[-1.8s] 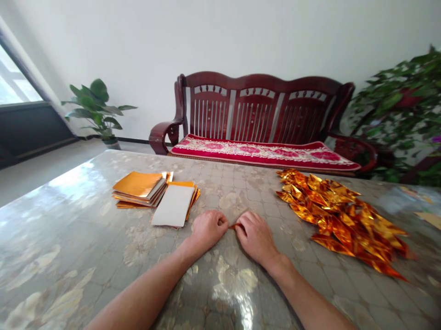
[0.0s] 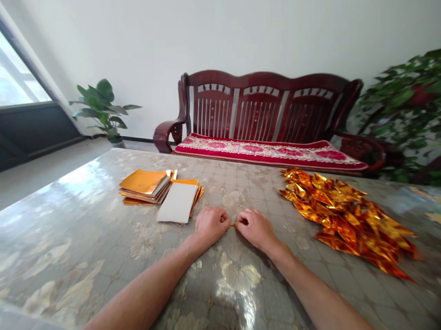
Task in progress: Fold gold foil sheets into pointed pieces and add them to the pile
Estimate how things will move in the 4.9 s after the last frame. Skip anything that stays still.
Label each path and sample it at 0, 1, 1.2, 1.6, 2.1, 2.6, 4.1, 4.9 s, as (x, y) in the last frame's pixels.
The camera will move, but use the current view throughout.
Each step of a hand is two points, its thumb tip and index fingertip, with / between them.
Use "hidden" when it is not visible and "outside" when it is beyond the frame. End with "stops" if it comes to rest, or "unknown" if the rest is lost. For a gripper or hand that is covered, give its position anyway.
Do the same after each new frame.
folded gold foil sheet: (233, 225) (235, 222) (236, 222) (236, 223) (236, 224) (237, 224) (243, 219) (246, 221)
left hand: (225, 219)/(225, 223) (230, 223)/(226, 223) (231, 223)/(227, 223) (229, 222)/(226, 224) (231, 221)/(227, 224) (230, 221)/(227, 224) (236, 235)/(236, 237) (242, 236)/(243, 238)
right hand: (241, 222)/(240, 225) (240, 222)/(240, 225) (240, 221)/(240, 225) (240, 222)/(240, 226) (242, 221)/(245, 226) (245, 220)/(247, 226) (253, 215)/(252, 216) (254, 213)/(254, 214)

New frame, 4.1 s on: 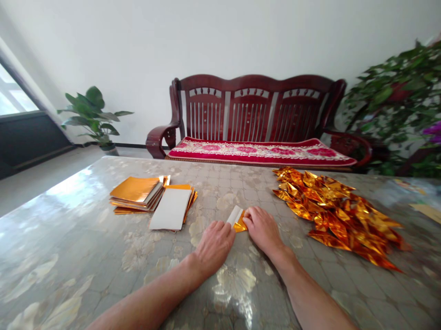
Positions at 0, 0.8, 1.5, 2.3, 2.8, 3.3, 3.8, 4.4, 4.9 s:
folded gold foil sheet: (238, 221) (240, 224) (241, 224) (239, 233) (238, 233) (238, 234) (237, 231) stops
left hand: (231, 238)/(231, 240) (237, 239)/(237, 241) (242, 238)/(243, 233) (239, 236)/(240, 226) (238, 236)/(239, 227) (237, 236)/(238, 227) (238, 234)/(236, 211) (239, 234)/(239, 215) (239, 234)/(239, 215)

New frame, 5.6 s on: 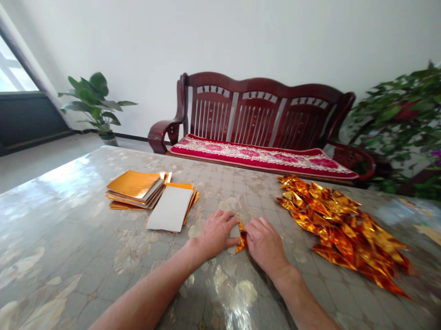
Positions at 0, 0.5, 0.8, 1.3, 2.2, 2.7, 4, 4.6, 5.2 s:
left hand: (240, 242)/(241, 222) (241, 241)/(240, 223) (241, 241)/(240, 222) (241, 241)/(241, 223) (242, 243)/(242, 225) (241, 242)/(242, 225) (228, 239)/(221, 234) (230, 236)/(232, 235) (229, 236)/(230, 237)
right hand: (253, 231)/(248, 237) (251, 231)/(246, 238) (251, 234)/(246, 239) (248, 231)/(243, 235) (254, 236)/(248, 241) (252, 232)/(246, 234) (243, 234)/(236, 236) (242, 232)/(238, 228) (241, 226)/(240, 228)

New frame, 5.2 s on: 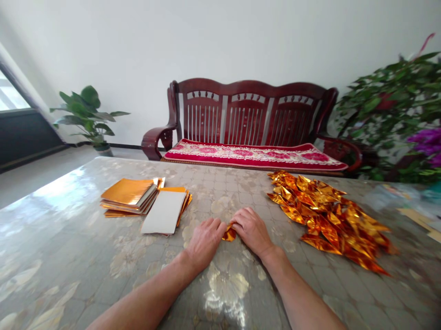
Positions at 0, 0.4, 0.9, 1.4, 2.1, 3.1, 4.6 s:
left hand: (221, 234)/(223, 234) (223, 238)/(224, 239) (218, 232)/(219, 234) (220, 232)/(218, 232) (223, 236)/(224, 238) (218, 238)/(215, 239) (227, 229)/(229, 228)

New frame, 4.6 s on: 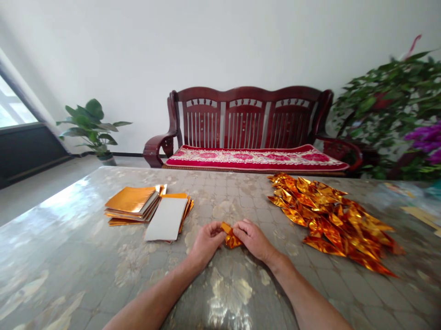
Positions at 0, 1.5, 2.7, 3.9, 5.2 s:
left hand: (229, 233)/(230, 232) (223, 228)/(223, 227) (225, 230)/(225, 233) stops

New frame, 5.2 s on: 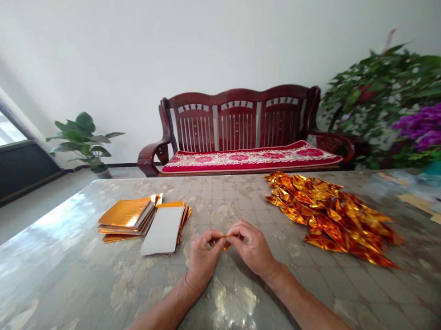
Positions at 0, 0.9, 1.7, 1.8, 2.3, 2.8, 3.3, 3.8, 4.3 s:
folded gold foil sheet: (226, 240) (225, 233) (230, 228) (230, 228) (227, 233) (226, 234) (223, 234) stops
left hand: (226, 237)/(226, 240) (226, 239)/(226, 242) (217, 230)/(222, 239) (217, 231)/(222, 239) (215, 231)/(217, 241) (212, 229)/(218, 234) (221, 231)/(219, 233) (219, 229)/(219, 232) (218, 227)/(218, 233)
right hand: (230, 236)/(229, 241) (235, 231)/(233, 236) (241, 218)/(243, 209) (239, 220)/(241, 207) (236, 226)/(235, 220) (237, 224)/(237, 225) (234, 227)/(234, 227) (231, 228)/(230, 229) (232, 231)/(226, 229)

